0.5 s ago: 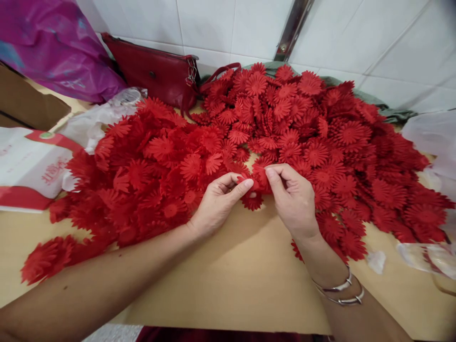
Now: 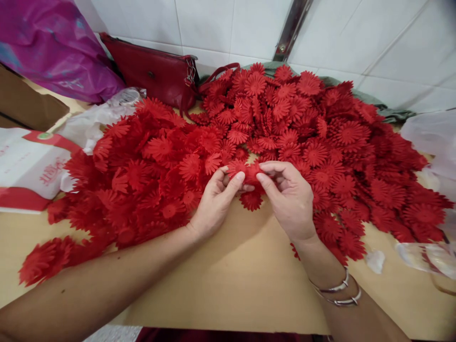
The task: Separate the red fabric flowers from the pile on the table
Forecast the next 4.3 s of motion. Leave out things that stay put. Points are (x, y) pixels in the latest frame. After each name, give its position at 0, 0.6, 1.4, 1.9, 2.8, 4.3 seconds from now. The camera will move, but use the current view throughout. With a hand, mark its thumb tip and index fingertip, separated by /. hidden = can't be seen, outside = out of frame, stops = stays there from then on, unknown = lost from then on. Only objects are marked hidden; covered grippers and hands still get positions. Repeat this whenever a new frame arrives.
small stack of red fabric flowers: (247, 173) (248, 173) (252, 173) (267, 171) (253, 176) (233, 165)
left hand: (246, 174)/(243, 171) (256, 183)/(249, 171) (254, 182)/(250, 176) (246, 177)/(241, 169) (250, 180)/(246, 170) (244, 173)/(240, 168)
right hand: (260, 174)/(262, 168) (258, 176)/(259, 168) (263, 174)/(260, 176) (276, 167)/(284, 165) (255, 179)/(258, 176) (285, 162)/(281, 168)

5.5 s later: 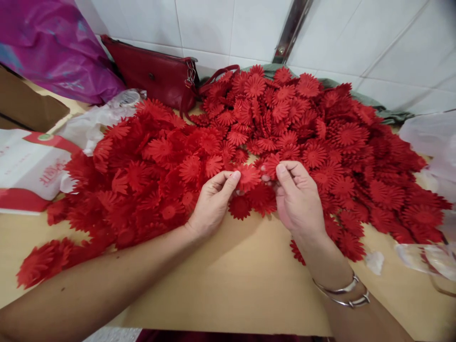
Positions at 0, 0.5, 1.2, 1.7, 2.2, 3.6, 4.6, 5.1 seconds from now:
small stack of red fabric flowers: (259, 174) (281, 168) (291, 168) (246, 176) (245, 178) (250, 178) (275, 171) (283, 170)
left hand: (241, 173)/(241, 185) (259, 201)/(260, 207) (249, 186)/(248, 189) (252, 180)/(244, 187) (253, 183)/(241, 190) (253, 189)/(253, 184) (247, 181)/(229, 161) (239, 176)/(232, 164)
right hand: (277, 166)/(276, 169) (272, 166)/(277, 159) (284, 162)/(281, 160) (250, 184)/(256, 161) (249, 187)/(253, 186) (254, 178)/(260, 187) (268, 170)/(271, 165) (286, 161)/(284, 164)

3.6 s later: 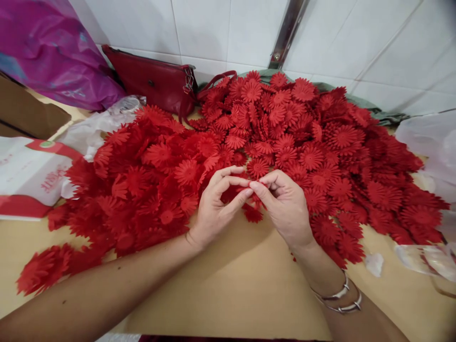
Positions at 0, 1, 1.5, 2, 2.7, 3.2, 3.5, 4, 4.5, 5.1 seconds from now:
small stack of red fabric flowers: (247, 181) (272, 174) (280, 173) hidden hidden hidden hidden hidden hidden hidden
layered red fabric flower: (299, 251) (299, 251) (299, 251) (299, 251) (299, 251) (299, 251) (299, 251) (299, 251) (314, 253) (306, 235)
thin red fabric flower: hidden (234, 233) (234, 233) (234, 233) (225, 229) (219, 227) (207, 232) stops
left hand: (251, 192)/(250, 187) (245, 184)/(227, 165) (237, 180)/(230, 169) (242, 196)/(254, 179) (246, 198)/(241, 190) (227, 194)/(238, 194) (252, 229)/(267, 212) (257, 191)/(249, 195) (302, 272)/(309, 256) (302, 247)/(314, 226)
right hand: (251, 182)/(258, 191) (265, 173)/(268, 168) (282, 165)/(281, 167) (272, 174)/(265, 163) (285, 167)/(285, 158) (332, 172)/(340, 171) (333, 194)/(341, 195) (336, 205)/(345, 195) (328, 209)/(329, 189) (449, 272)/(455, 268)

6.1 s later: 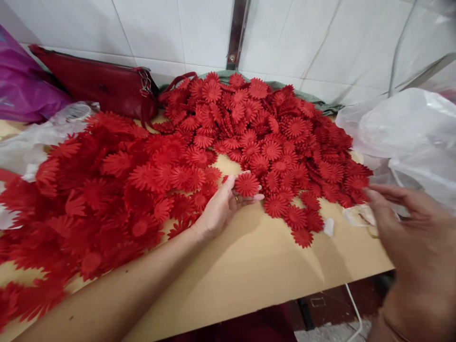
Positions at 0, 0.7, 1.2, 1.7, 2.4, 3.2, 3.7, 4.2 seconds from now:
layered red fabric flower: (247, 184) (244, 183) (238, 179) (248, 176) (250, 179) (251, 182) (251, 182) (254, 184)
small white crumpled scrap: (328, 227) (328, 227) (328, 227) (328, 227) (328, 227) (349, 221) (366, 210) hidden
left hand: (234, 173)/(254, 175) (240, 180)/(246, 178) (230, 172)/(244, 172) (240, 176)/(246, 176) (251, 185)/(244, 187) (251, 186)/(242, 187) (253, 188)/(244, 188) (255, 189)/(247, 191)

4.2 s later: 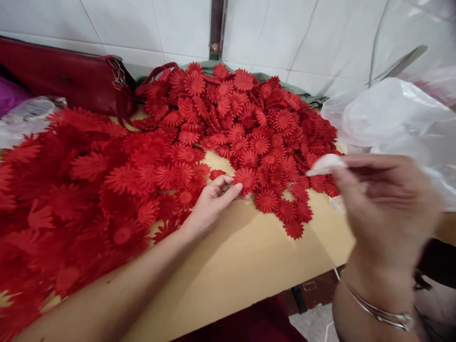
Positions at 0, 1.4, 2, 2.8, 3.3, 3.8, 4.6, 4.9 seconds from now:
layered red fabric flower: (244, 181) (250, 184) (247, 178) (276, 173) (270, 172) (300, 165) (296, 161) (297, 161)
small white crumpled scrap: hidden (258, 171) (289, 191) (319, 209) stops
round red fabric flower: (266, 200) (266, 200) (266, 200) (266, 227) (242, 189) (236, 191) stops
left hand: (245, 185)/(237, 188) (246, 187)/(245, 178) (244, 185)/(237, 177) (270, 233)/(277, 232) (244, 202)/(246, 201) (280, 255)/(289, 231) (289, 283)/(282, 236) (257, 221)/(254, 214)

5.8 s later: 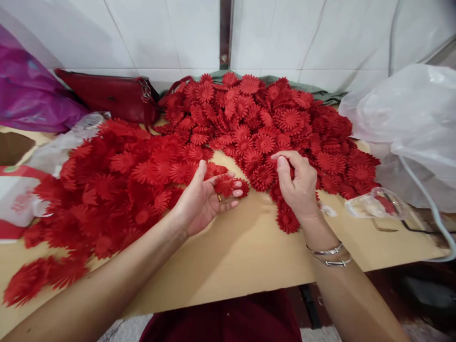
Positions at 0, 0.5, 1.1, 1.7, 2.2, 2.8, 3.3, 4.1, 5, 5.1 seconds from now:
layered red fabric flower: (291, 171) (286, 174) (284, 174) hidden hidden hidden hidden (247, 163) (231, 171) (232, 169)
round red fabric flower: (242, 188) (242, 188) (241, 189) (235, 188) (229, 186) hidden hidden hidden hidden hidden
left hand: (213, 162)/(237, 177) (221, 186)/(221, 181) (240, 201)/(244, 188) (267, 230)/(259, 191) (292, 265)/(294, 222) (255, 230)/(263, 197) (227, 177)/(229, 163) (229, 183)/(233, 166) (228, 181)/(228, 164) (227, 181)/(226, 163)
right hand: (280, 160)/(271, 160) (273, 164)/(267, 164) (273, 165)/(266, 165) (279, 161)/(273, 157) (302, 151)/(294, 147) (287, 155)/(280, 153) unknown

